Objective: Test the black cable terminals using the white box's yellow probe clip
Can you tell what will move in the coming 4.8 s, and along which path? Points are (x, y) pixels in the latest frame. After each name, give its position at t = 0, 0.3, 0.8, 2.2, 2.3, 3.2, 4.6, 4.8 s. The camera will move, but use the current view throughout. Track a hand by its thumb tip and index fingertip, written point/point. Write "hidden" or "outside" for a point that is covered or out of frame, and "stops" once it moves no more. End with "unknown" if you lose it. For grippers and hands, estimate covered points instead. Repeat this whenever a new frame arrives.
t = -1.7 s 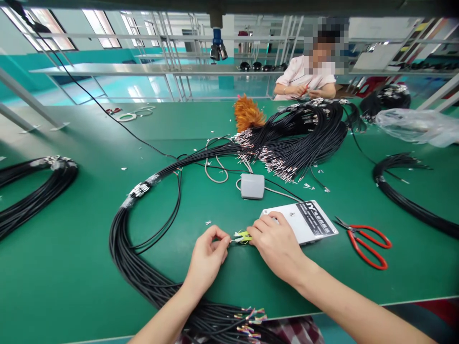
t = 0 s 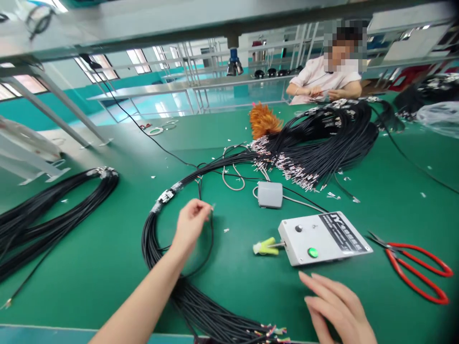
black cable: (207, 210) (188, 196) hidden hidden hidden hidden hidden hidden
black cable: hidden (252, 309) (258, 306) (253, 290) (253, 286) (244, 256) (234, 247) (216, 214)
left hand: (210, 203)/(207, 208) (188, 175)/(187, 174) (252, 305)/(257, 316) (261, 290)/(260, 286) (260, 281)/(255, 285) (247, 252)/(247, 263) (238, 244)/(238, 254) (219, 214)/(219, 214)
right hand: (314, 300)/(305, 298) (306, 300)/(295, 296) (303, 301)/(292, 294) (254, 286)/(259, 296) (254, 287)/(258, 297) (271, 249)/(269, 244) (321, 271)/(321, 272) (316, 293)/(311, 291)

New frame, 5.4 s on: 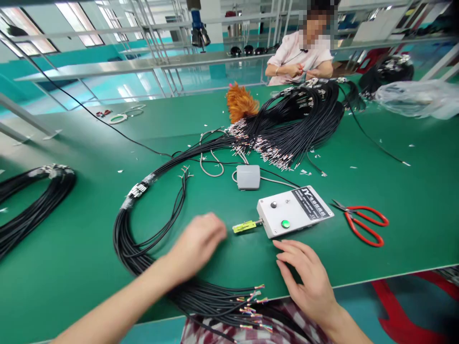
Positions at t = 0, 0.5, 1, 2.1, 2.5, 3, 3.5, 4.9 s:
black cable: (250, 289) (249, 274) (245, 261) (241, 260) (241, 258) (236, 257) (231, 257) (223, 233)
left hand: (217, 225)/(218, 231) (245, 275)/(246, 282) (245, 261)/(248, 278) (247, 261)/(252, 257) (245, 253)/(246, 261) (235, 251)/(235, 263) (229, 251)/(231, 257) (228, 230)/(229, 238)
right hand: (283, 261)/(276, 258) (279, 264)/(271, 260) (262, 248)/(257, 249) (246, 257)/(245, 262) (243, 258)/(244, 266) (238, 253)/(240, 258) (231, 255)/(233, 262) (250, 225)/(246, 223)

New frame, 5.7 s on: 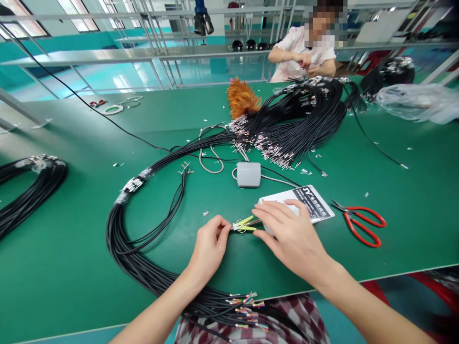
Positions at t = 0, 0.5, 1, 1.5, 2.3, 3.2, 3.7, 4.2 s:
black cable: (228, 228) (225, 231) (153, 179) (208, 183) stops
black cable: hidden hidden hidden hidden (224, 299) (225, 261) (224, 258) (218, 251)
left hand: (230, 226)/(230, 234) (227, 228)/(227, 235) (154, 159)/(156, 157) (212, 291)/(224, 297) (216, 292)/(223, 304) (232, 260)/(235, 269) (228, 258)/(231, 270) (219, 253)/(228, 245)
right hand: (258, 228)/(254, 216) (295, 239)/(291, 248) (283, 268)/(278, 268) (282, 266)/(275, 265) (262, 287)/(251, 289) (251, 266)/(246, 269) (231, 249)/(231, 255) (224, 248)/(226, 258)

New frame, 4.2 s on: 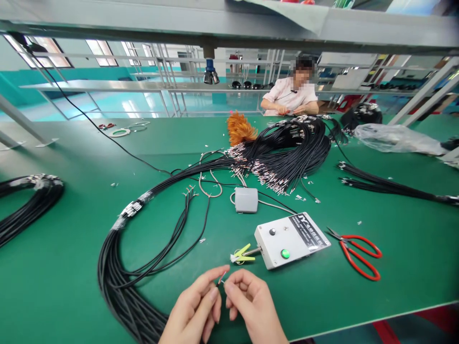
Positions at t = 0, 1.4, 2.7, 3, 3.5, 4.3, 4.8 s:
black cable: (217, 284) (226, 268) (224, 262) (214, 259) (203, 256) hidden hidden
black cable: hidden (245, 335) (245, 335) (245, 335) (245, 335) (253, 323) (249, 304)
left hand: (219, 286)/(226, 278) (227, 262)/(227, 274) (229, 256)/(229, 268) (219, 253)/(217, 262) (204, 253)/(203, 259) (243, 311)/(249, 319) (246, 305)/(251, 322)
right hand: (224, 281)/(225, 293) (247, 256)/(244, 251) (293, 275)/(290, 282) (295, 276)/(290, 279) (266, 312)/(258, 310) (281, 328)/(274, 329) (274, 303)/(268, 308)

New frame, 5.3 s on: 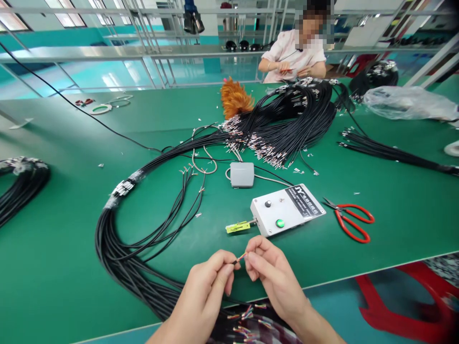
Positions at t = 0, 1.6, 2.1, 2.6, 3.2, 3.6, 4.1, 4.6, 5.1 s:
black cable: (236, 260) hidden hidden (239, 262) (225, 252) (217, 238) (221, 233) (221, 234) (209, 232)

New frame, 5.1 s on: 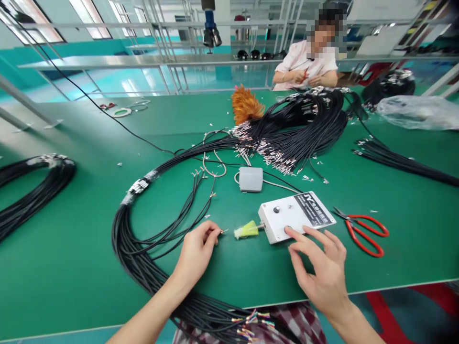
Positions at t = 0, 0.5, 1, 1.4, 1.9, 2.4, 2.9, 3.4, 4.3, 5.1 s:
black cable: (218, 233) (173, 184) hidden hidden hidden hidden hidden hidden hidden hidden
black cable: hidden hidden (240, 309) (258, 278) (254, 263) (251, 262) (246, 260) stops
left hand: (222, 230)/(222, 237) (177, 176)/(175, 172) (231, 306)/(238, 319) (254, 281)/(260, 285) (257, 263)/(255, 280) (254, 262)/(253, 280) (250, 259)/(249, 275) (250, 263)/(250, 255) (245, 255)/(241, 266) (246, 253)/(246, 255)
right hand: (295, 249)/(291, 252) (280, 268)/(273, 264) (280, 269)/(273, 267) (278, 267)/(272, 266) (268, 261)/(261, 261) (260, 254)/(258, 261) (256, 255)/(250, 252) (248, 261)/(247, 270) (249, 259)/(250, 271) (249, 259)/(251, 273)

